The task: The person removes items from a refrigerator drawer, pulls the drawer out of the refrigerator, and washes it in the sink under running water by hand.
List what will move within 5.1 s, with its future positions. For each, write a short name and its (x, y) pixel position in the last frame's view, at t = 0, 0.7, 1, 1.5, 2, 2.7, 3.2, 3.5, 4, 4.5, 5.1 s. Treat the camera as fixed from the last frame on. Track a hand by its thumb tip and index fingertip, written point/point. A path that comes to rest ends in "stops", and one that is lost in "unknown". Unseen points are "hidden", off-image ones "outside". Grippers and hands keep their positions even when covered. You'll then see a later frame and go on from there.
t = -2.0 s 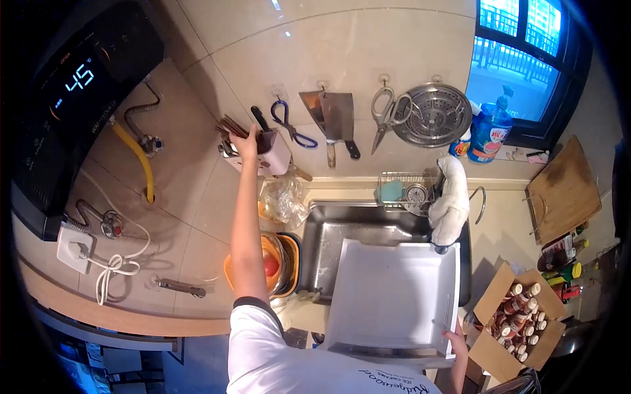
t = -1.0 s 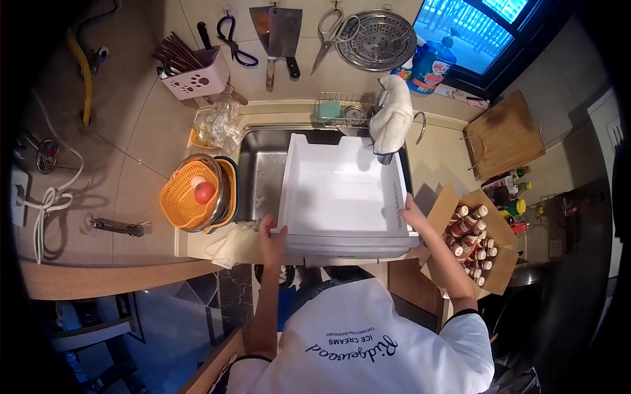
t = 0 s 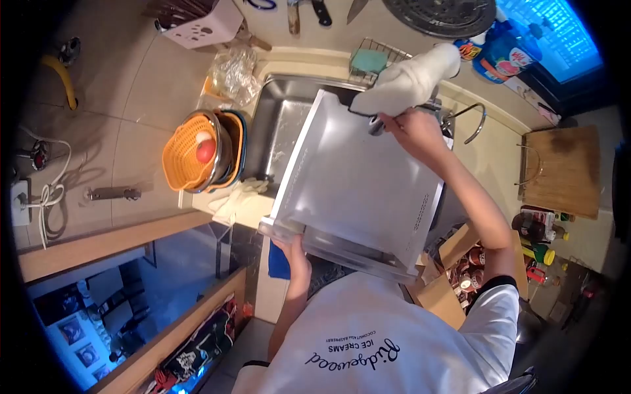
white plastic refrigerator drawer: (357, 187) (359, 187) (362, 186) (359, 185) (352, 186) (342, 179) (343, 180) (342, 182) (343, 185) (345, 185) (335, 188)
chrome faucet draped with a white cloth: (406, 87) (409, 95) (408, 94) (411, 88) (410, 91) (410, 91) (410, 91) (410, 91) (410, 91) (424, 90) (410, 91)
left hand: (301, 236)/(273, 226) (298, 243)/(280, 232) (298, 243)/(280, 233) (297, 239)/(284, 231) (301, 227)/(301, 239) (307, 212)/(304, 223) (306, 220)/(303, 230) (306, 221)/(303, 230) (305, 227)/(301, 235) (306, 222)/(302, 230) (307, 224)/(305, 231)
right hand: (386, 119)/(395, 126) (437, 117)/(441, 116) (431, 120)/(432, 125) (438, 113)/(441, 112) (355, 163)/(355, 149) (318, 218)/(304, 212) (316, 224)/(300, 222) (336, 221)/(325, 213) (370, 235)/(360, 234) (439, 117)/(449, 114) (312, 205)/(304, 188)

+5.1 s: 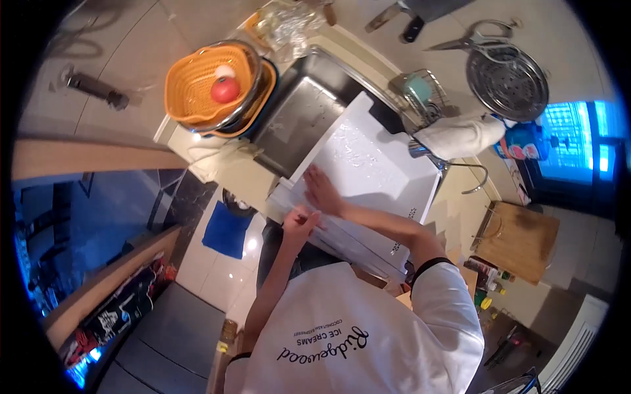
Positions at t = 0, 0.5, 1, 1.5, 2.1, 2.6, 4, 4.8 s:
white plastic refrigerator drawer: (357, 187) (350, 191) (352, 192) (343, 196) (333, 207) (333, 209) (360, 181) (356, 187)
left hand: (314, 213)/(310, 219) (309, 229)/(307, 231) (305, 234)/(305, 234) (312, 224)/(309, 228) (310, 228)/(307, 232) (310, 228)/(306, 232) (316, 218)/(312, 221) (305, 241)/(302, 232)
right hand: (307, 192)/(307, 172) (347, 169)/(349, 162) (318, 184)/(313, 169) (329, 195)/(324, 180) (307, 220)/(306, 208) (306, 225)/(305, 218) (319, 191)/(314, 177) (354, 188)/(347, 175)

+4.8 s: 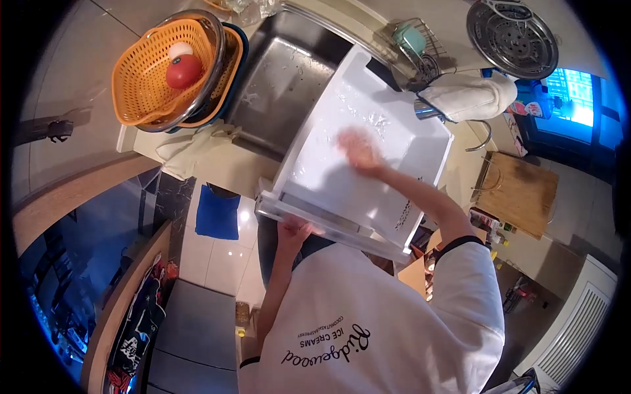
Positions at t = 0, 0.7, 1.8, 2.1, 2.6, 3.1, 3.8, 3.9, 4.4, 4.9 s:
white plastic refrigerator drawer: (357, 158) (356, 154) (355, 158) (360, 159) (360, 160) (360, 162) (350, 160) (351, 160) (361, 154) (374, 156)
left hand: (309, 228)/(304, 218) (311, 223)/(306, 225) (302, 231)/(303, 229) (314, 229)/(314, 227) (309, 227)/(308, 223) (307, 226)/(304, 223) (325, 252)/(326, 264) (316, 272)/(311, 274) (368, 136)/(384, 127) (375, 167)/(391, 169)
right hand: (348, 153)/(339, 140) (321, 171)/(305, 159) (297, 212)/(281, 203) (337, 218)/(322, 219) (339, 218)/(325, 222) (337, 220)/(320, 217) (416, 204)/(420, 209) (417, 202)/(422, 208) (417, 206)/(422, 212) (419, 208)/(423, 214)

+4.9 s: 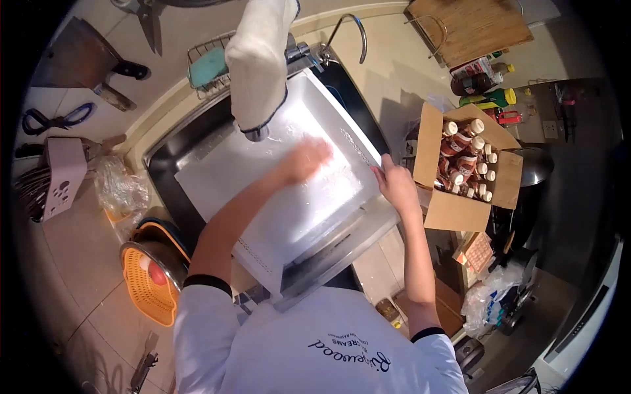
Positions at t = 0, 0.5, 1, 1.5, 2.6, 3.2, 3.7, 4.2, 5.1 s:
white plastic refrigerator drawer: (291, 182) (288, 184) (291, 186) (292, 187) (291, 194) (293, 197) (287, 194) (287, 197) (289, 199)
left hand: (319, 166)/(331, 152) (360, 219)/(373, 207) (344, 237)/(361, 224) (343, 221)/(358, 209) (364, 208)/(372, 196) (338, 193)/(340, 188) (309, 168)/(315, 162) (355, 206)/(368, 205) (330, 241)/(346, 229)

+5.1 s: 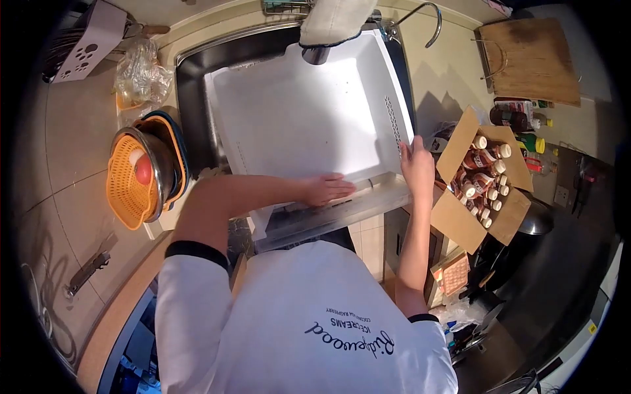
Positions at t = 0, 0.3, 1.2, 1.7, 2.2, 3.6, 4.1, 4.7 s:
white plastic refrigerator drawer: (311, 140) (310, 138) (314, 137) (318, 134) (318, 135) (327, 130) (331, 127) (322, 126)
left hand: (328, 201)/(349, 196) (362, 189)/(380, 183) (339, 73)/(353, 60) (350, 55)/(366, 45) (307, 66)/(331, 64) (272, 110)/(286, 87) (349, 120)/(362, 105) (346, 183)/(363, 177)

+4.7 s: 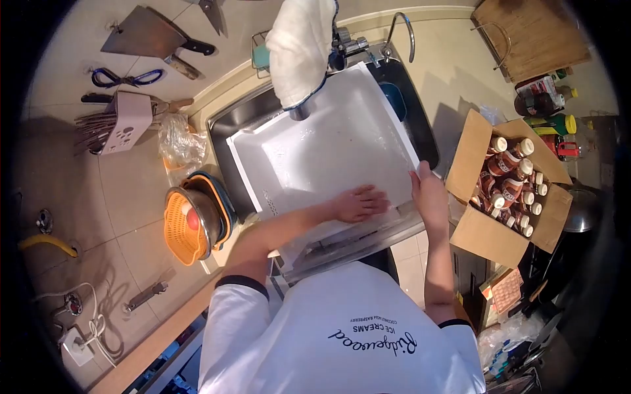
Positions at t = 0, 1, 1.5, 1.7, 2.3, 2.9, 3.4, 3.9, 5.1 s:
left hand: (371, 214)/(386, 206) (339, 181)/(337, 164) (316, 201)/(314, 197) (293, 194)/(295, 191) (328, 161)/(330, 144) (324, 142)/(333, 134) (307, 152)/(316, 136) (302, 134)/(300, 133) (305, 143)/(306, 142)

